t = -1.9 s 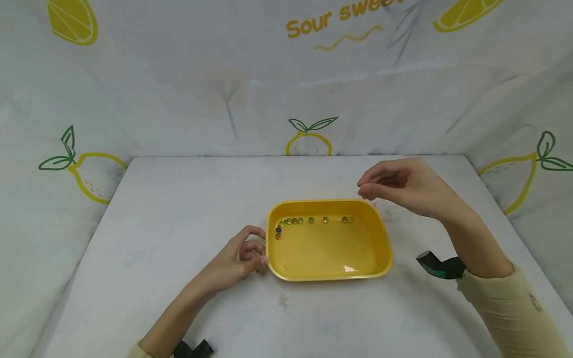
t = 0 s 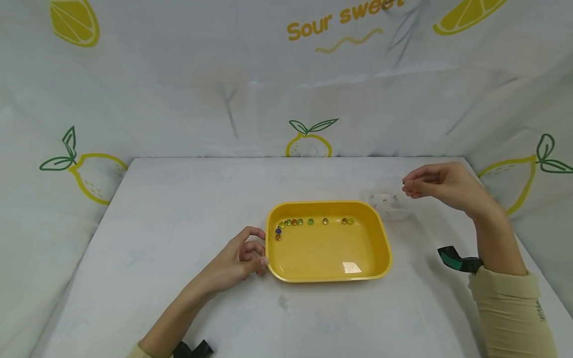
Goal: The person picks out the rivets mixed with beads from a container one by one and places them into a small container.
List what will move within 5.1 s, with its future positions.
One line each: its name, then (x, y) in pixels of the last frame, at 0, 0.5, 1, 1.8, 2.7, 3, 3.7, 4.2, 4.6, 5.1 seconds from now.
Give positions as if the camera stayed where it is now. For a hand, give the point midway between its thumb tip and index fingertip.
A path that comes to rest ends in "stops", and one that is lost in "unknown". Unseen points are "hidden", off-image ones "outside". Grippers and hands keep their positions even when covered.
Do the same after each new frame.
right hand: (418, 185) (417, 186) (414, 187) (407, 185) (367, 183) (350, 188) (313, 212) (298, 221) (293, 227) (290, 230)

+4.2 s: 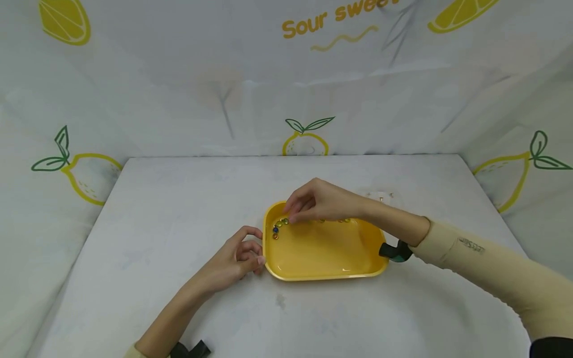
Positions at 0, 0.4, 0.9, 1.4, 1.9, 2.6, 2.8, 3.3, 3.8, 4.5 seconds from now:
right hand: (295, 220) (290, 226) (287, 229) (285, 230) (284, 233) (285, 239) (284, 242) (281, 249) (280, 247) (283, 242)

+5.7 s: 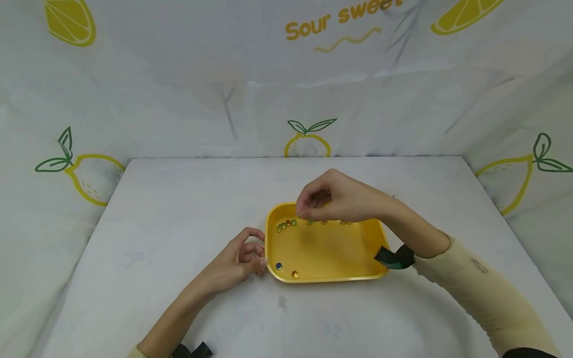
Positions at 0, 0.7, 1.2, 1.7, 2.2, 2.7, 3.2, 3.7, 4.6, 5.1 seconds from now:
small metal rivet: (298, 216) (347, 197) (382, 191) (400, 182) (402, 176) (397, 184) (395, 189) hidden hidden hidden
right hand: (309, 218) (359, 199) (394, 193) (412, 182) (412, 176) (410, 184) (405, 190) (406, 189) (404, 180) (386, 182)

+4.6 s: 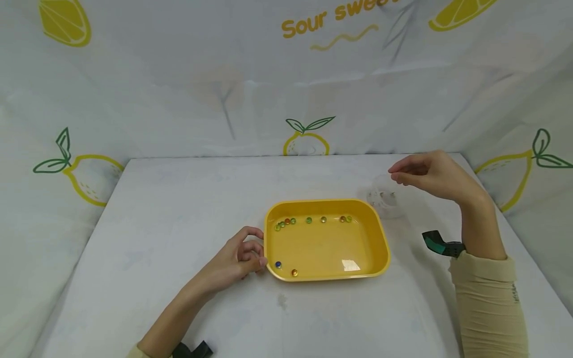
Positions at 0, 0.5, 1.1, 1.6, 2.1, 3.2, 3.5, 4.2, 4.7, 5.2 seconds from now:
right hand: (402, 177) (384, 180) (337, 194) (314, 208) (293, 218) (287, 229) (289, 231) (286, 241) stops

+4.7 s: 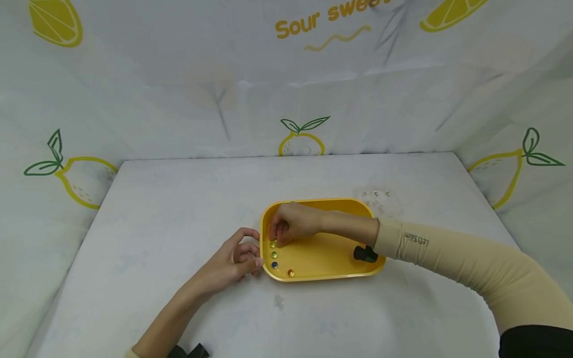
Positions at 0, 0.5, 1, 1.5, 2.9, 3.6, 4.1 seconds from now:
small metal rivet: hidden (274, 243) (277, 238) (280, 221) (368, 184) (389, 184) (387, 188)
right hand: (282, 244) (282, 243) (284, 237) (288, 225) (377, 185) (398, 186) (396, 189)

